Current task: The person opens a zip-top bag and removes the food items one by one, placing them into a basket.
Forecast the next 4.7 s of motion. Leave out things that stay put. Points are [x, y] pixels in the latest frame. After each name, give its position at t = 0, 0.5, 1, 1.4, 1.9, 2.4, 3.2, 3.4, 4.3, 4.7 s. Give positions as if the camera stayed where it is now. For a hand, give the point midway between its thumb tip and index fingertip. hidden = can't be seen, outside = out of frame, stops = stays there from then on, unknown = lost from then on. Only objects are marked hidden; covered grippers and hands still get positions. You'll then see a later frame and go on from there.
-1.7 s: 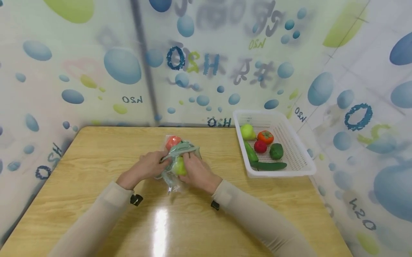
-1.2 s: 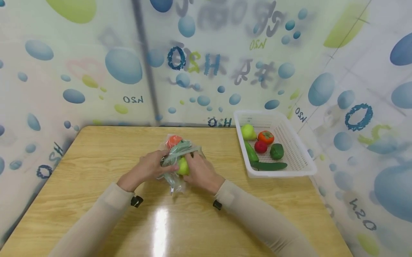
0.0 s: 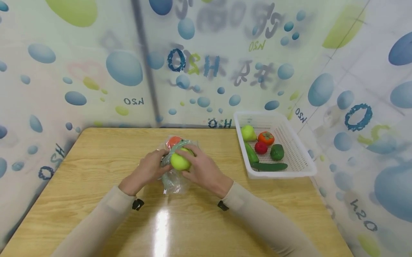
light green pear: [181, 160] [186, 153] [202, 143] [224, 137] [252, 134] [263, 140] [266, 155] [267, 155] [270, 158] [270, 158]
left hand: [168, 160] [169, 161] [166, 162] [162, 164] [160, 165] [159, 166] stops
right hand: [175, 162] [180, 154] [196, 144] [218, 137] [246, 132] [258, 140] [263, 148] [261, 148] [217, 150] [186, 163]

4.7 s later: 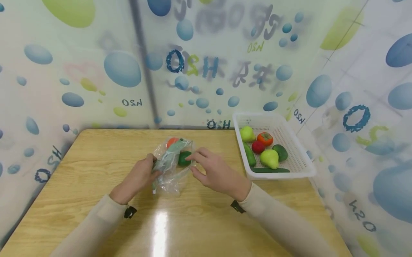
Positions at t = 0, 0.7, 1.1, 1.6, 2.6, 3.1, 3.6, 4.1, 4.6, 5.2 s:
dark green avocado: [184, 159] [184, 159] [185, 160] [184, 161] [186, 170] [186, 170] [187, 170] [188, 170] [189, 169] [198, 163]
left hand: [155, 168] [165, 166] stops

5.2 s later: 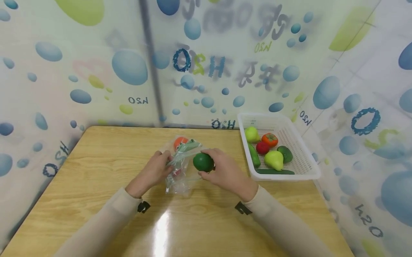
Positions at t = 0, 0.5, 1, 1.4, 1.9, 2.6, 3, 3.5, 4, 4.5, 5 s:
dark green avocado: [203, 162] [229, 150] [258, 148] [262, 152] [264, 161] [266, 163] stops
right hand: [197, 163] [222, 152] [253, 147] [258, 152] [261, 154] [243, 150] [224, 155] [201, 163] [184, 167] [187, 162] [179, 165]

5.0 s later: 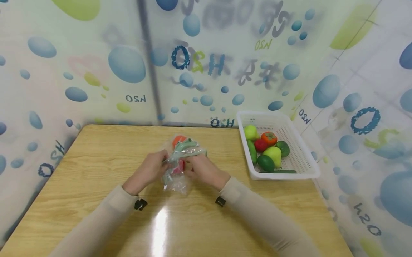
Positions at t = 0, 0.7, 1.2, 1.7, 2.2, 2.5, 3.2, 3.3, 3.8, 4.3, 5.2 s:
clear zip-top bag: [180, 163] [179, 163] [179, 165] [179, 165] [179, 165] [180, 165] [183, 166] [184, 166] [188, 167] stops
red apple: [181, 167] [184, 168] [186, 170] [188, 170] [191, 168] [195, 166] [203, 158] [204, 157] [217, 146] [246, 133] [285, 151]
left hand: [166, 165] [169, 167] [167, 168] [167, 168] [169, 169] [169, 169] [175, 156] [177, 155] [182, 154] [181, 154] [177, 154]
right hand: [178, 165] [178, 166] [179, 166] [182, 170] [185, 169] [188, 167] [196, 160] [197, 159] [210, 147] [240, 132] [281, 155]

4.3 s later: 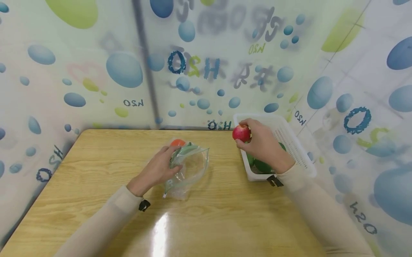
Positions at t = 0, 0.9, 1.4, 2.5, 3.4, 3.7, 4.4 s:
red apple: [241, 134] [281, 152] hidden [284, 162] stops
orange-red tomato: [178, 145] [178, 145] [178, 145] [178, 145] [183, 156] [185, 162] [188, 163]
left hand: [178, 157] [175, 156] [175, 157] [174, 164] [173, 167] [172, 164] [174, 159]
right hand: [236, 133] [277, 156] [258, 145] [185, 169] [184, 159] [184, 161] [187, 166]

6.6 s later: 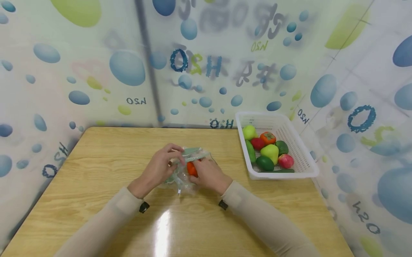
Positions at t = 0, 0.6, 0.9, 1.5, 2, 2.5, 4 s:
clear zip-top bag: [183, 171] [183, 171] [184, 171] [183, 165] [182, 159] [176, 154] [168, 151]
orange-red tomato: [192, 169] [194, 168] [194, 168] [197, 161] [209, 154] [238, 142] [259, 163]
left hand: [176, 164] [180, 165] [180, 164] [177, 159] [173, 155] [165, 152] [156, 148]
right hand: [186, 167] [186, 169] [185, 168] [188, 162] [200, 154] [227, 141] [249, 160]

